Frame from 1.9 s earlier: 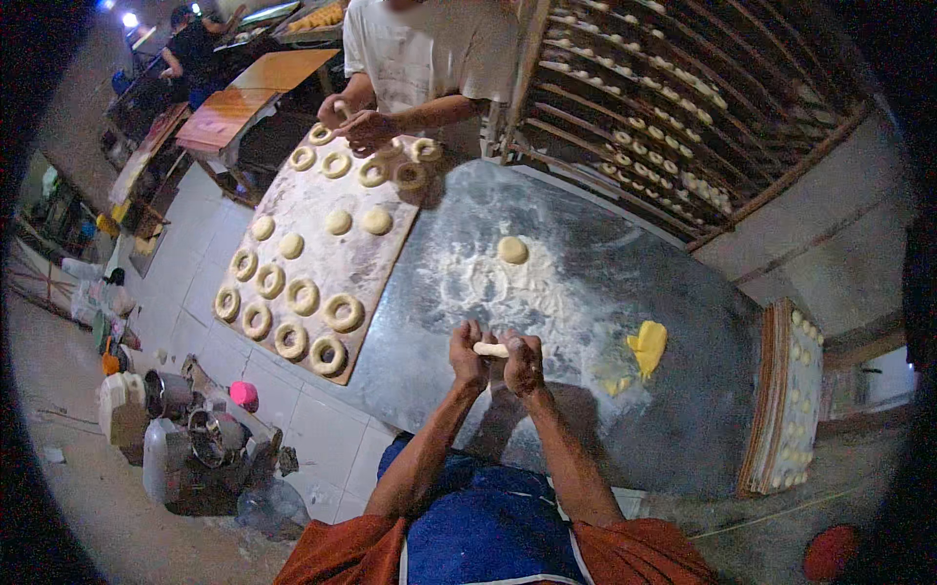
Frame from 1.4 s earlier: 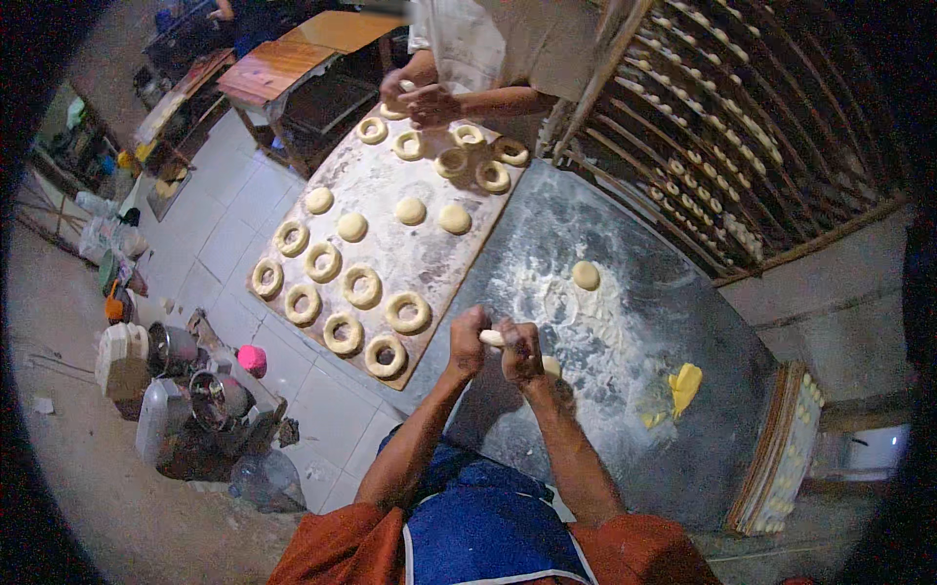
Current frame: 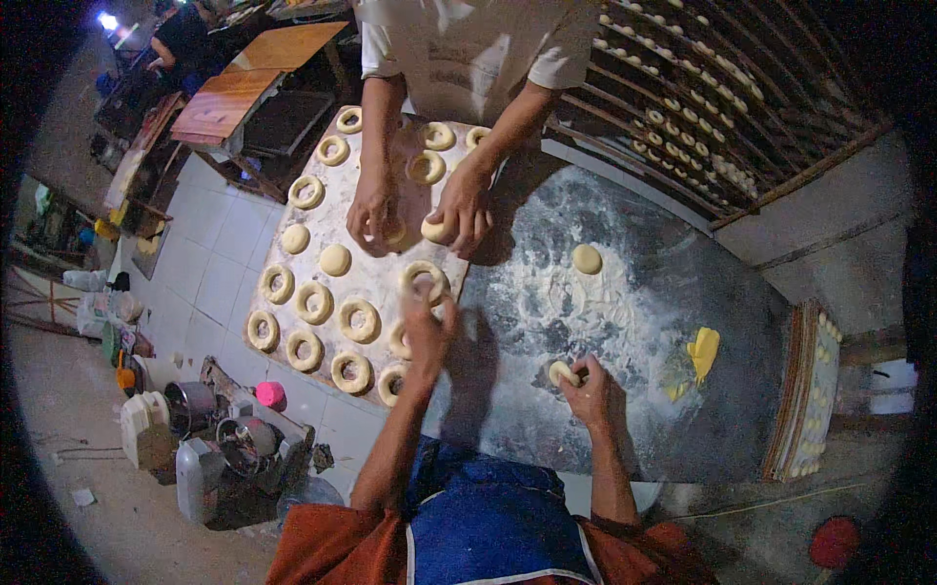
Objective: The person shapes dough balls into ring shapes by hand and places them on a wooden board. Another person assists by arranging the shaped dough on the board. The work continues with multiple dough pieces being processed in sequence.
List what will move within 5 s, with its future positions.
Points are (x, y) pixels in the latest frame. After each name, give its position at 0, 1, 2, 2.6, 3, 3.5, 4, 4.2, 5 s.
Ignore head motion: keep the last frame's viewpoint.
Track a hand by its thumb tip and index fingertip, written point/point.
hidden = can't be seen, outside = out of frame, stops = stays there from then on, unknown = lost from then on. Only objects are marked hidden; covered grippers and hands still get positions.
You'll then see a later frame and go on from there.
pale dough piece: (564, 374) (621, 399) (555, 378) (485, 351) (471, 343) (413, 315) (374, 269) stops
pale dough piece: (335, 260) (335, 260) (335, 260) (335, 260) (335, 260) (335, 260) (333, 257) (335, 259) (400, 303)
pale dough piece: (296, 238) (296, 238) (296, 238) (296, 238) (296, 238) (296, 238) (296, 238) (296, 238) (335, 244)
left hand: (453, 303)/(447, 290) (616, 404)/(610, 375) (529, 346)/(535, 361) (441, 320)/(455, 335) (463, 323)/(460, 333) (403, 300)/(401, 312) (357, 264)/(351, 268) (364, 262)/(356, 267) (343, 257)/(336, 253)
right hand: (564, 378)/(576, 368) (638, 371)/(615, 362) (572, 357)/(565, 373) (503, 333)/(510, 351) (462, 329)/(471, 342) (413, 296)/(414, 315) (397, 299)/(411, 257) (403, 312)/(405, 279) (409, 306)/(410, 287)

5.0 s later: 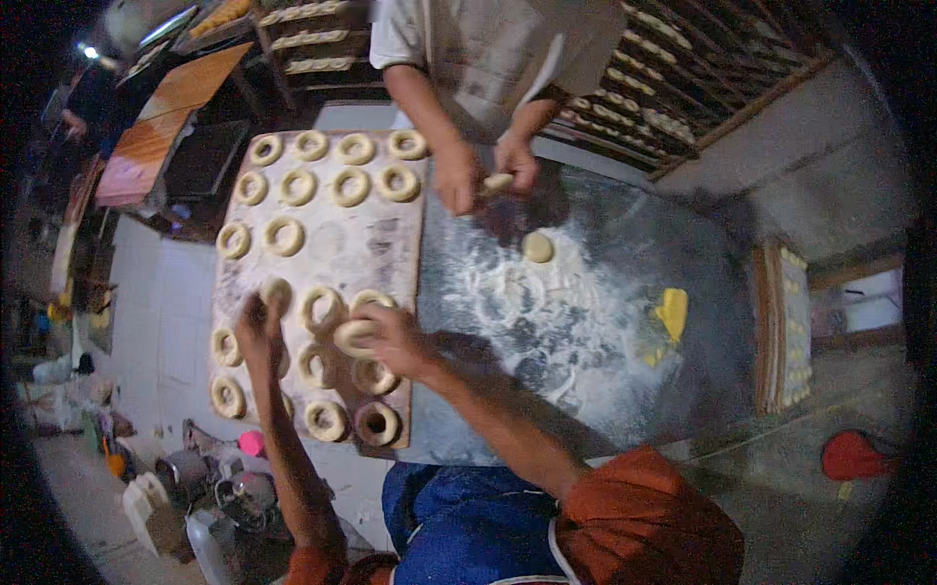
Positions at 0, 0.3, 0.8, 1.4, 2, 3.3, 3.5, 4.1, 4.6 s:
pale dough piece: (356, 338) (582, 349) (583, 348) (602, 362) (614, 384) (538, 379) (510, 382) (379, 366) (316, 342)
pale dough piece: (274, 292) (526, 381) (526, 381) (526, 381) (526, 381) (526, 381) (526, 381) (526, 381) hidden
left hand: (286, 303)/(278, 299) (422, 340)/(406, 315) (307, 296)/(292, 277) (601, 362)/(593, 353) (608, 383)/(598, 358) (526, 358)/(524, 371) (492, 357)/(496, 373) (360, 342)/(367, 360) (290, 326)/(305, 343)
right hand: (365, 339)/(362, 319) (584, 349)/(592, 330) (589, 351)/(599, 334) (603, 371)/(612, 354) (639, 364)/(619, 351) (536, 369)/(549, 381) (521, 374)/(529, 384) (363, 359)/(385, 362) (302, 330)/(327, 342)

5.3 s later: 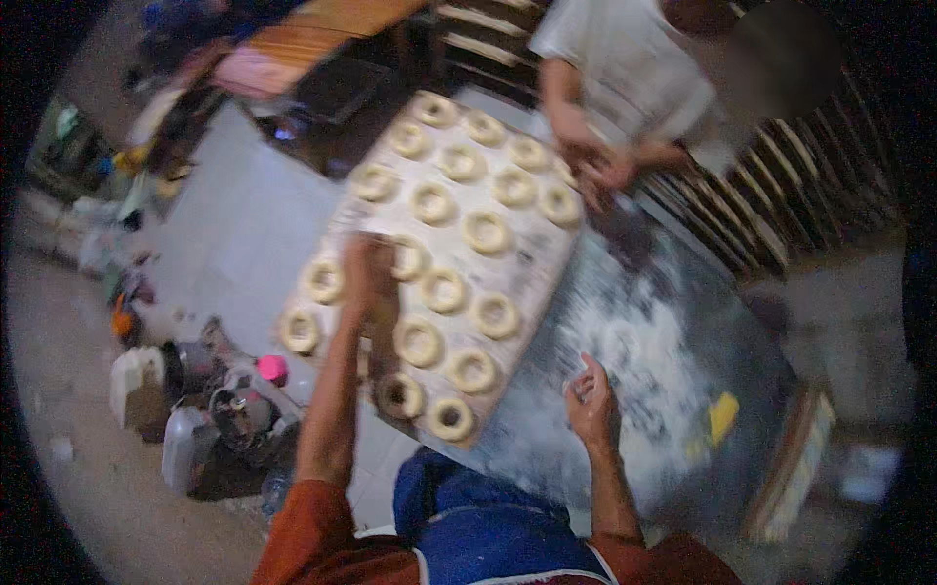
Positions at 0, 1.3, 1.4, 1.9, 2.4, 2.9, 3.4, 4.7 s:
pale dough piece: hidden (643, 464) (647, 462) (651, 458) (637, 447) (586, 425) (502, 369) (346, 235)
left hand: (389, 249)/(381, 246) (646, 467)/(641, 462) (649, 464)/(644, 459) (643, 442)/(642, 437) (638, 429)/(630, 434) (585, 404)/(576, 409) (495, 352)/(485, 363) (278, 292)/(278, 290)
right hand: (568, 383)/(584, 354) (645, 473)/(664, 449) (650, 476)/(667, 449) (678, 443)/(656, 450) (654, 441)/(637, 439) (600, 424)/(599, 432) (496, 367)/(504, 368) (527, 434)/(533, 417)

